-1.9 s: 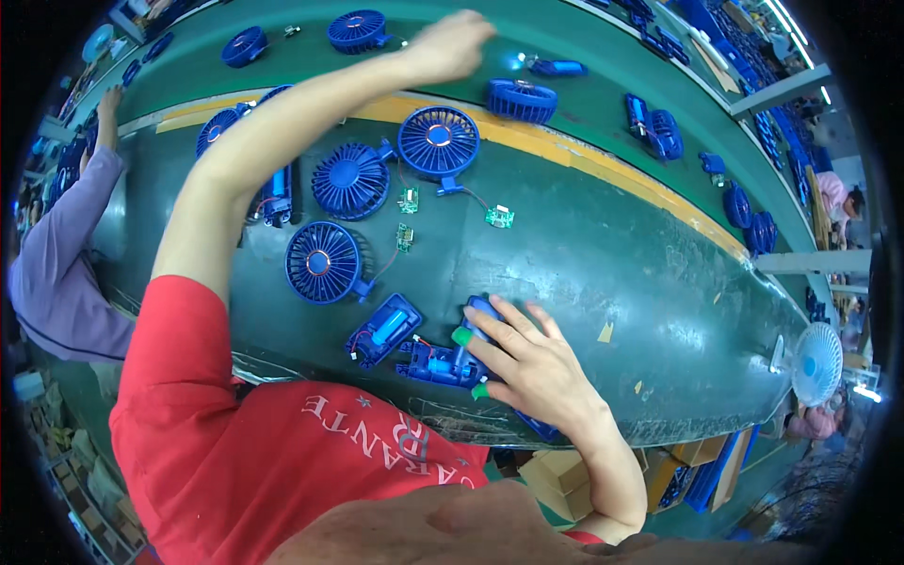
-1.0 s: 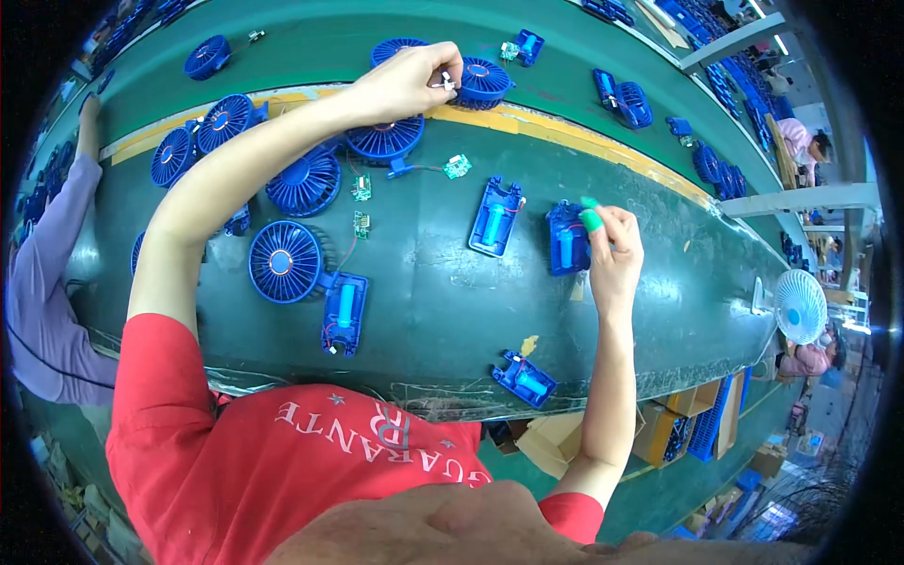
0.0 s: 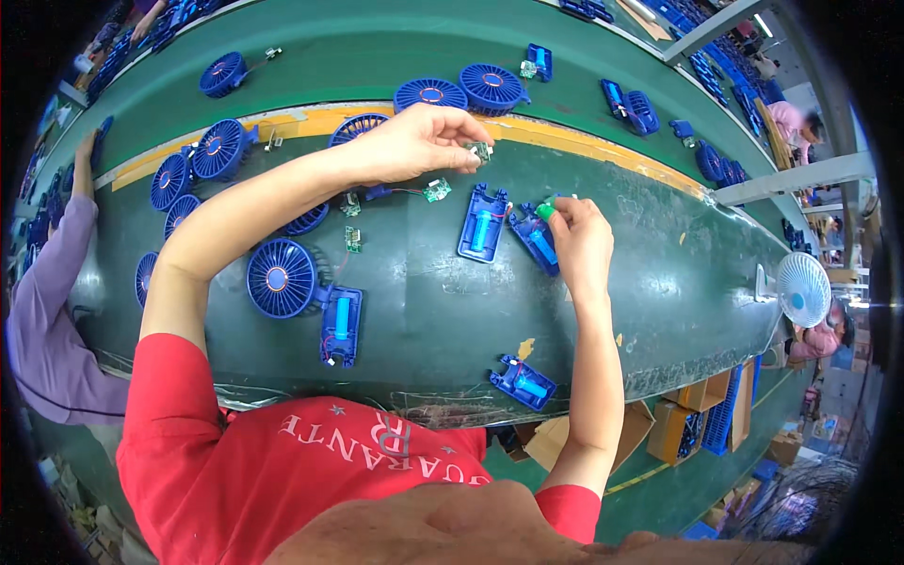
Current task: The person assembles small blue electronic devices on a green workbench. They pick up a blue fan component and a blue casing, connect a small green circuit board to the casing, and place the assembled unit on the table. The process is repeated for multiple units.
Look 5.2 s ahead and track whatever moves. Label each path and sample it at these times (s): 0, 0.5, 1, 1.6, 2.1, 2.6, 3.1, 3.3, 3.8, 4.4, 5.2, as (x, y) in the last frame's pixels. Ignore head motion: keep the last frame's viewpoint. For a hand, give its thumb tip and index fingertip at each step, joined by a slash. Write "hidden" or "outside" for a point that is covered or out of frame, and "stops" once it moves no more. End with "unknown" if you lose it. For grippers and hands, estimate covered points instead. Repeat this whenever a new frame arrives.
blue fan head with circuit board: (429, 99) (452, 129) (466, 145) (464, 147) (466, 146) (611, 117) stops
blue fan head with circuit board: (223, 73) (223, 73) (223, 73) (223, 73) (223, 73) (223, 73) (328, 59) (359, 73) (498, 163) (487, 158) (475, 95)
blue battery casing: (537, 239) (520, 245) (516, 262) (515, 264) (506, 264) (632, 103) stops
blue battery casing: (564, 209) (564, 209) (564, 209) (564, 209) (564, 209) (551, 214) (549, 214) (526, 232) (524, 262) (514, 260) (509, 72)
left hand: (475, 161)/(490, 145) (496, 201)/(509, 187) (503, 217)/(520, 208) (503, 227)/(515, 214) (502, 223)/(509, 206) (394, 44)/(393, 22) (409, 74)/(405, 69) (444, 114)/(441, 105) (496, 222)/(507, 197) (491, 224)/(497, 211) (421, 213)/(434, 186)
right hand: (553, 212)/(560, 205) (535, 216)/(529, 191) (530, 224)/(517, 213) (526, 226)/(517, 232) (520, 221)/(510, 228) (565, 209)/(574, 194) (562, 199)/(563, 189) (540, 206)/(537, 201) (521, 228)/(515, 219) (511, 228)/(507, 221) (518, 222)/(521, 220)

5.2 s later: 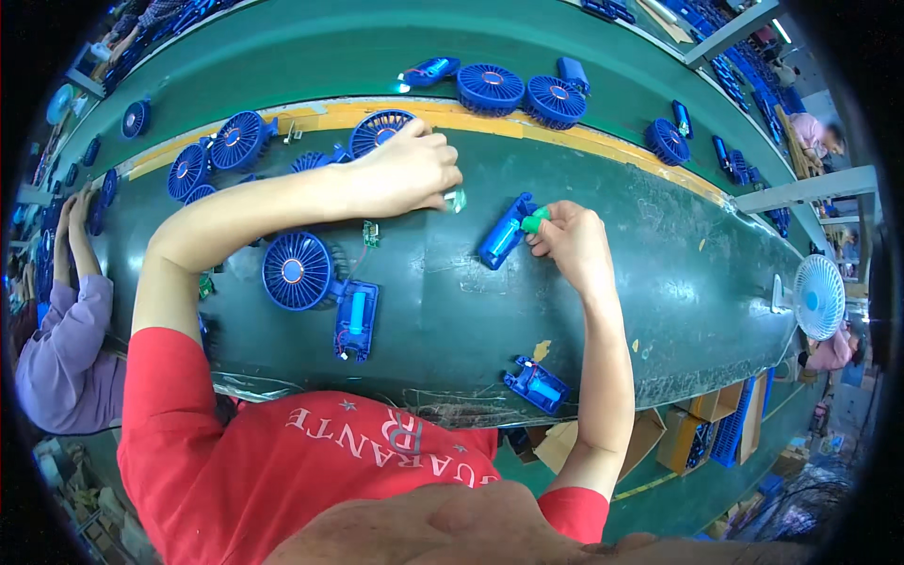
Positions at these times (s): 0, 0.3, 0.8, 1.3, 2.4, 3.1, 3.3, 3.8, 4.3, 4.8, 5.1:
blue fan head with circuit board: (383, 137) (389, 144) (420, 159) (426, 166) (427, 214) (423, 185) (422, 180) (420, 163) hidden hidden hidden
blue battery casing: (506, 233) (551, 234) (506, 266) (496, 264) (515, 339) (509, 322) (501, 307) (519, 126) hidden hidden hidden
blue battery casing: (535, 384) (535, 384) (535, 384) (535, 384) (535, 384) (535, 384) (535, 384) (535, 384) (509, 359) (574, 380) (546, 397)
left hand: (439, 209)/(453, 182) (460, 203)/(471, 191) (494, 223)/(503, 207) (499, 232)/(510, 220) (495, 270)/(509, 254) (496, 260)/(510, 241) (499, 250)/(510, 233) (505, 139)/(501, 131) (472, 44)/(471, 4) (483, 247)/(512, 222) (465, 234)/(495, 214)
right hand: (537, 222)/(540, 219) (578, 213)/(578, 196) (519, 240)/(524, 221) (520, 245)/(524, 227) (525, 269)/(512, 277) (525, 261)/(523, 270) (524, 252)/(531, 260) (565, 173)/(565, 169) (495, 363)/(518, 332) (563, 364)/(582, 349) (554, 387)/(558, 369)

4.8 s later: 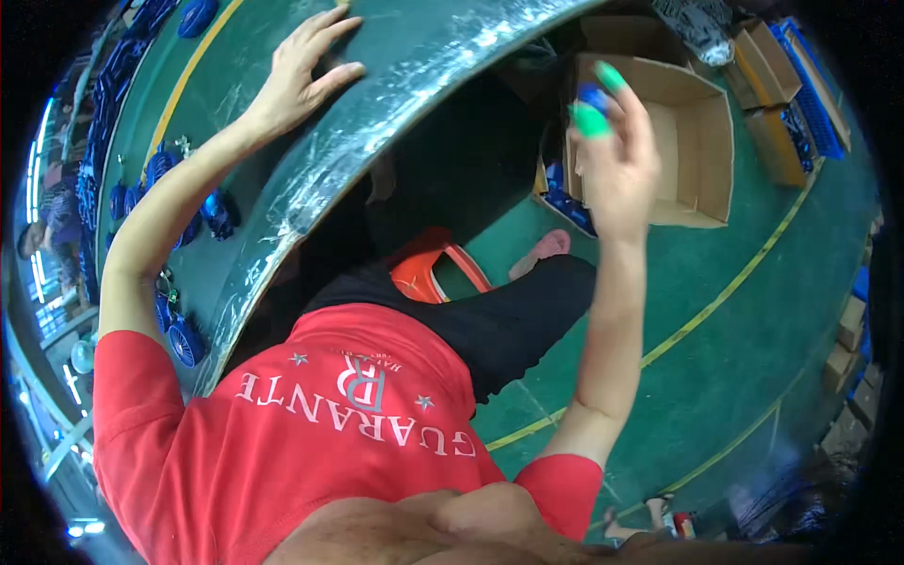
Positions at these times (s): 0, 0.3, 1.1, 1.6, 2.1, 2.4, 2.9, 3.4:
blue battery casing: (592, 102) (608, 195) (589, 209) (602, 217) (624, 228) (629, 234) (636, 249) hidden
empty cardboard box: (664, 144) (664, 144) (638, 149) (648, 148) (648, 139) (651, 139) (627, 145) (667, 189)
left hand: (354, 62)/(359, 15) (318, 67)/(331, 25) (305, 69)/(306, 28) (324, 55)/(330, 22) (311, 74)/(322, 36) (308, 96)/(320, 59) (420, 235)/(420, 216) (374, 211)/(371, 201)
right hand: (576, 111)/(595, 79) (617, 180)/(612, 157) (570, 215)/(587, 195) (594, 225)/(612, 195) (620, 235)/(634, 207) (626, 239)/(628, 221) (640, 250)/(639, 226) (602, 259)/(608, 245)

